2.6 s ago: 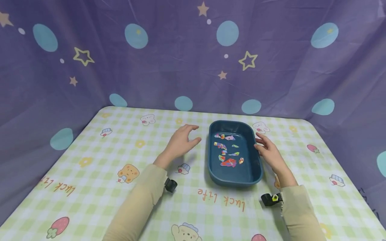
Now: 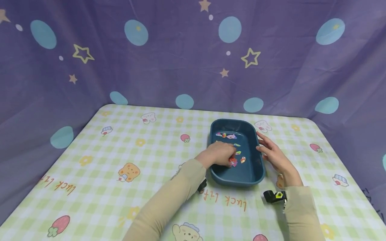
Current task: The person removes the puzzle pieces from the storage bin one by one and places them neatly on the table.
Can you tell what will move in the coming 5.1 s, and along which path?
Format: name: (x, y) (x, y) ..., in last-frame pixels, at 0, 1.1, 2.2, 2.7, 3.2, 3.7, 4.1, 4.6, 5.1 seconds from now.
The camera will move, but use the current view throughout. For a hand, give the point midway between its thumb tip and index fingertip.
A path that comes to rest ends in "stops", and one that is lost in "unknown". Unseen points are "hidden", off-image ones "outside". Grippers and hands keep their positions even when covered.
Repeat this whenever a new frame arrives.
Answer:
large red puzzle piece: (233, 162) (236, 150) (213, 125) (205, 124) (201, 128) (200, 132) (200, 134) stops
left hand: (226, 163) (231, 149) (209, 124) (201, 123) (198, 128) (197, 132) (196, 134) (194, 134) (196, 130)

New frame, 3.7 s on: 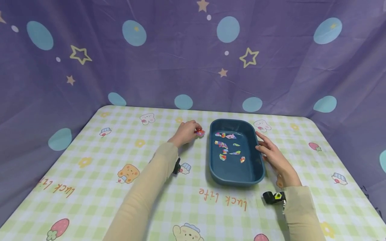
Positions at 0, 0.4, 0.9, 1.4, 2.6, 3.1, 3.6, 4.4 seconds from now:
left hand: (196, 132) (196, 134) (194, 134) (196, 130) (220, 134) (223, 141) (223, 143) (220, 145)

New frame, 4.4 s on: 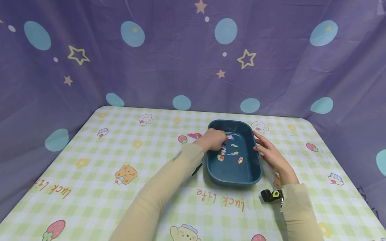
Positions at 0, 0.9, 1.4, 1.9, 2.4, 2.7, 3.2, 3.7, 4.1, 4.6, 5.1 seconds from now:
purple and pink puzzle piece: (223, 147) (224, 146) (225, 145) (225, 144) (225, 142) (223, 140) (217, 134) (205, 130) (196, 129) (186, 131) (182, 132)
left hand: (218, 145) (217, 146) (219, 146) (219, 145) (220, 143) (219, 140) (213, 134) (201, 131) (193, 131) (183, 132) (179, 134)

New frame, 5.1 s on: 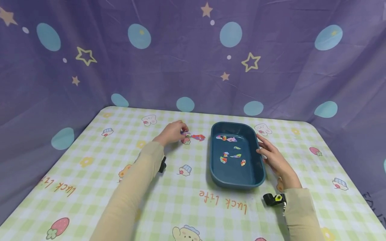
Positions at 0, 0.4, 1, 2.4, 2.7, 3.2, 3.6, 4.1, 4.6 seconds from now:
left hand: (182, 135) (180, 134) (180, 134) (194, 129) (203, 133) (220, 143) (226, 152) (223, 161) (221, 160)

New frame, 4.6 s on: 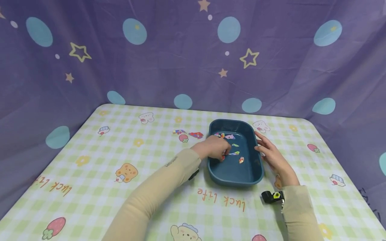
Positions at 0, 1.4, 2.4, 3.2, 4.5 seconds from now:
small red and green puzzle piece: (223, 158) hidden (227, 146) (202, 130) (170, 127)
left hand: (219, 158) (220, 156) (225, 147) (201, 129) (167, 128)

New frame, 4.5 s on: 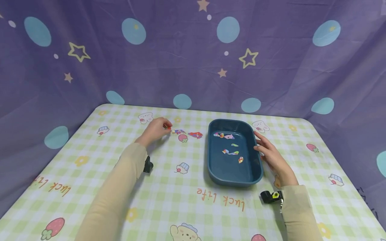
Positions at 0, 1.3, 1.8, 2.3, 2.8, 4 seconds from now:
left hand: (167, 128) (167, 130) (177, 127) (198, 128) (219, 136) (237, 158)

